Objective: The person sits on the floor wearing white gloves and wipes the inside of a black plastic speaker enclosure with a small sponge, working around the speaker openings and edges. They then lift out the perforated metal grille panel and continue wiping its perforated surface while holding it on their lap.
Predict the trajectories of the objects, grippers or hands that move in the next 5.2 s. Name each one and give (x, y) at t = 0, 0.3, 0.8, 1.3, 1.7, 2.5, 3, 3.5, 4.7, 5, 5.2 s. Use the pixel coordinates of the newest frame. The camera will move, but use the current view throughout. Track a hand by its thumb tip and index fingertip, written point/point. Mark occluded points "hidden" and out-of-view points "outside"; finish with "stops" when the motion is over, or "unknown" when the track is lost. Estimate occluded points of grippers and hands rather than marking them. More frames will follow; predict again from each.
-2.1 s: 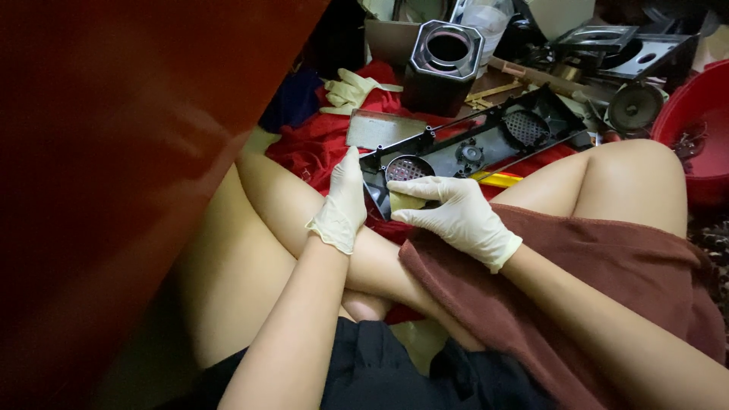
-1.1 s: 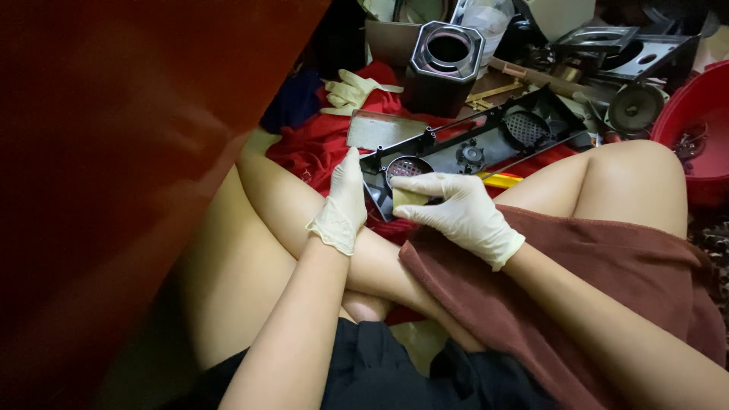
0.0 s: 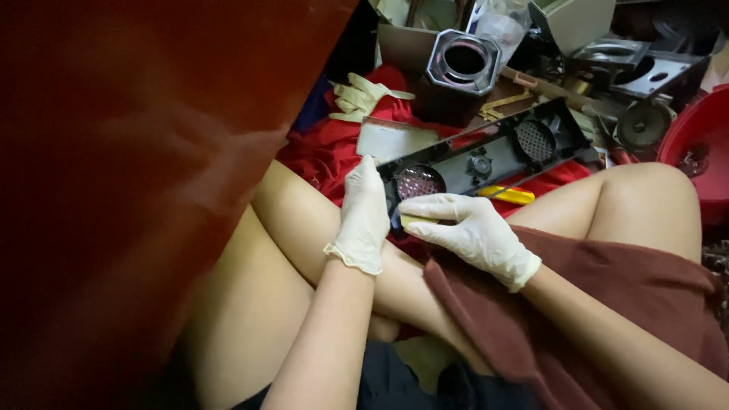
long black perforated speaker panel: (480, 163) (486, 163) (489, 159) (481, 164) (474, 178) (481, 172) (493, 166) stops
small tan sponge pad: (416, 221) (418, 219) (426, 193) (416, 225) (411, 242) (418, 246) (427, 233) (422, 235) (426, 231) (432, 226) (430, 223)
left hand: (367, 160)/(393, 159) (391, 145)/(400, 156) (391, 145)/(402, 148) (360, 155)/(377, 162) (358, 173)/(370, 183) (387, 164)/(377, 175) (396, 153)/(386, 164) stops
right hand: (408, 232)/(403, 205) (410, 231)/(405, 210) (418, 210)/(410, 184) (403, 234)/(395, 217) (405, 253)/(398, 237) (408, 261)/(403, 237) (412, 241)/(413, 225) (409, 244)/(410, 229) (410, 237)/(417, 230) (414, 230)/(423, 226) (414, 228)/(422, 223)

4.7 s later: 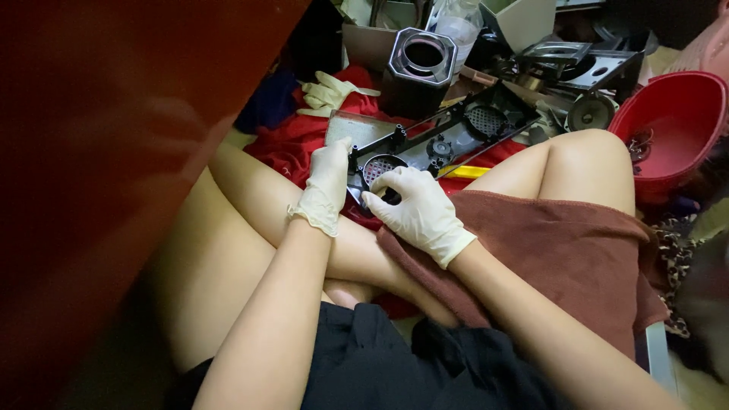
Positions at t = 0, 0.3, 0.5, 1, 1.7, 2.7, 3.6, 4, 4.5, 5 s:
small tan sponge pad: (379, 194) (384, 189) (383, 189) (395, 177) (402, 174) (390, 184) (391, 184) (393, 182) (388, 186) (398, 153)
right hand: (366, 200)/(371, 193) (368, 194)/(376, 190) (369, 194)/(377, 189) (377, 181)/(383, 171) (381, 171)/(389, 169) (375, 188)/(379, 183) (379, 185)/(384, 186) (374, 184)/(380, 182) (374, 190)/(381, 186) (380, 164)/(390, 146)

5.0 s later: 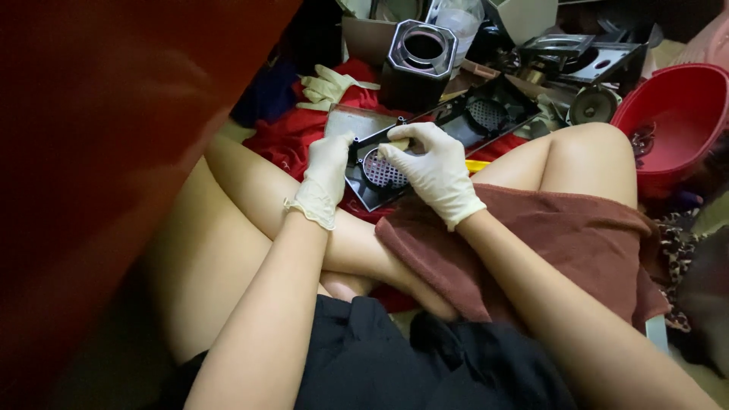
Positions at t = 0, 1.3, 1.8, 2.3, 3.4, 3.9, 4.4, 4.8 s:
long black perforated speaker panel: (440, 139) (449, 138) (454, 124) (443, 99) (457, 133) (450, 143) stops
small tan sponge pad: (399, 145) (415, 187) (415, 187) (415, 187) hidden hidden hidden hidden
small black square pad: hidden (465, 168) (453, 166) (539, 91) (488, 96) (414, 138) (412, 145) (417, 148)
left hand: (361, 131)/(352, 139) (355, 185)/(372, 155) (390, 194)/(382, 170) (379, 104)/(370, 107) (355, 115)/(357, 123) (361, 128)/(365, 138) (357, 127)/(341, 138) (364, 133)/(343, 150)
right hand: (381, 156)/(391, 137) (550, 89)/(544, 103) (458, 170)/(466, 153) (543, 106)/(550, 90) (496, 99)/(504, 80) (425, 135)/(425, 118) (418, 144)/(420, 124) (425, 145)/(424, 127)

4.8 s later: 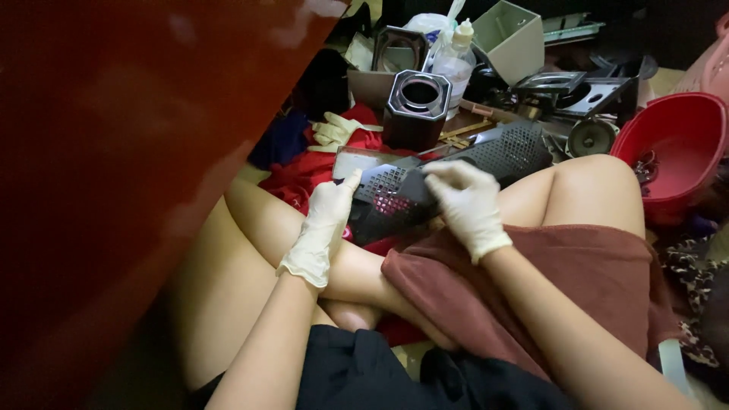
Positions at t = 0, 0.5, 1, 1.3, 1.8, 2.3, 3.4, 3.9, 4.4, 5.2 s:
small black square pad: (417, 186) (420, 179) (403, 200) (404, 198) (421, 184) (410, 198) (418, 189) (424, 187) (438, 178) (441, 177)
right hand: (425, 182)/(423, 166) (429, 173)/(427, 158) (410, 194)/(408, 178) (412, 192)/(409, 176) (429, 179)/(428, 165) (415, 191)/(412, 175) (425, 180)/(423, 168) (431, 180)/(429, 167) (444, 171)/(442, 156) (450, 169)/(448, 155)

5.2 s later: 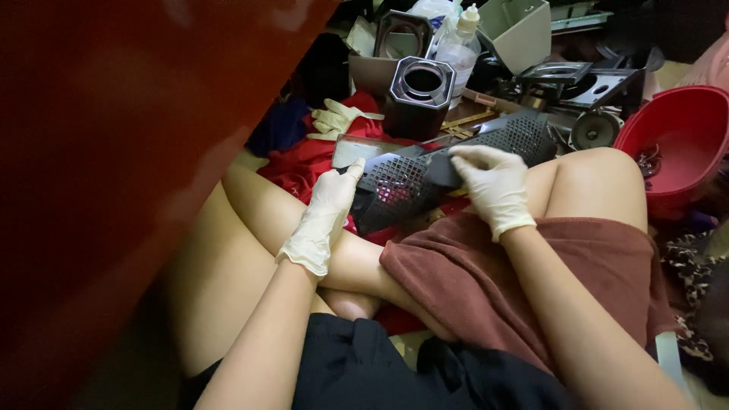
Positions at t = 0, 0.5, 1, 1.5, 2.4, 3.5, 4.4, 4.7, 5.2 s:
small black square pad: (443, 170) (445, 164) (441, 169) (442, 167) (442, 169) (447, 165) (423, 174) (414, 160) (387, 195)
right hand: (453, 161)/(450, 147) (460, 155)/(458, 142) (453, 161)/(454, 149) (455, 160)/(453, 148) (450, 162)/(450, 149) (460, 158)/(459, 145) (429, 165)/(426, 152) (426, 152)/(421, 139) (395, 183)/(386, 172)

